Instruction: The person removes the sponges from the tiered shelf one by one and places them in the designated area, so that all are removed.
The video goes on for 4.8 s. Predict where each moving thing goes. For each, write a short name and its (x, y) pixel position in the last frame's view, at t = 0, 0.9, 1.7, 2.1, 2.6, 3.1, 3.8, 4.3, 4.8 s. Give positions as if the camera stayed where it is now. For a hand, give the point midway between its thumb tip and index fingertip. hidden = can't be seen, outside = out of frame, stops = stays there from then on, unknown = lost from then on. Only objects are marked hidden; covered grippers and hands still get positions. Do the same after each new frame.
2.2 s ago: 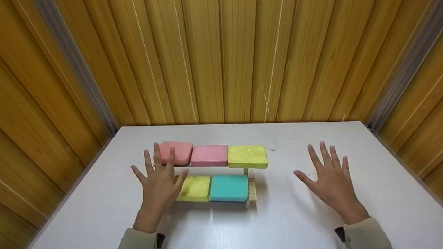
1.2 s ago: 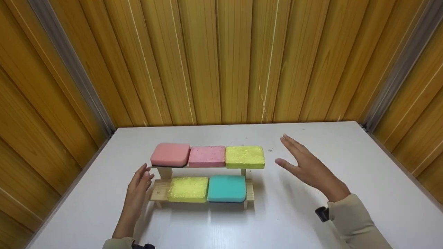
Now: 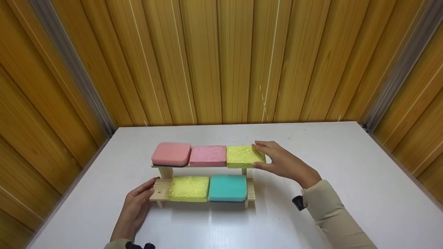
yellow sponge: (246, 156) (247, 156) (254, 156) (261, 155) (270, 153) (276, 157) (275, 163) (274, 165) (275, 168)
right hand: (256, 158) (256, 161) (264, 159) (271, 159) (280, 157) (286, 161) (285, 167) stops

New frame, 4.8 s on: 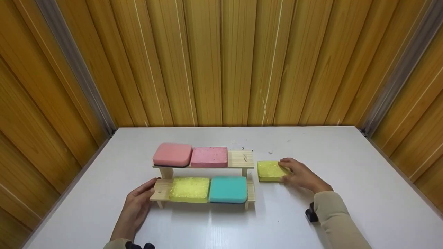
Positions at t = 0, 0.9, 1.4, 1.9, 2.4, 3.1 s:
right hand: (283, 172) (283, 175) (283, 176) (285, 171) (283, 166) (273, 157)

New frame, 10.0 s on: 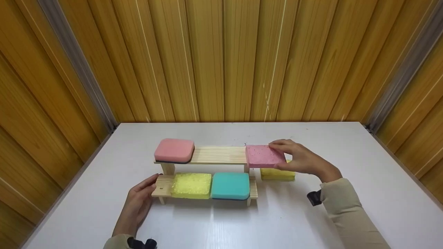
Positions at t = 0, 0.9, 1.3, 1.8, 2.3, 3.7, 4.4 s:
pink porous rectangular sponge: (266, 156) (276, 157) (283, 158) (288, 160) (294, 160) (308, 164) (311, 166)
right hand: (275, 159) (287, 159) (293, 161) (298, 163) (304, 163) (319, 166) (323, 167)

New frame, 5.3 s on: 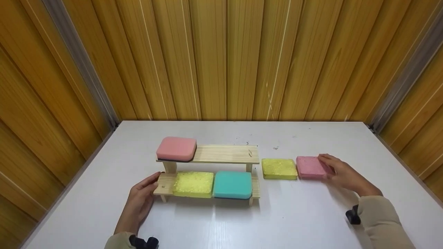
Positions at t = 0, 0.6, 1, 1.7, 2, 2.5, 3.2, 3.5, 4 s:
right hand: (325, 169) (323, 170) (321, 171) (321, 172) (321, 173) (319, 170) (315, 165) (312, 163) (304, 162)

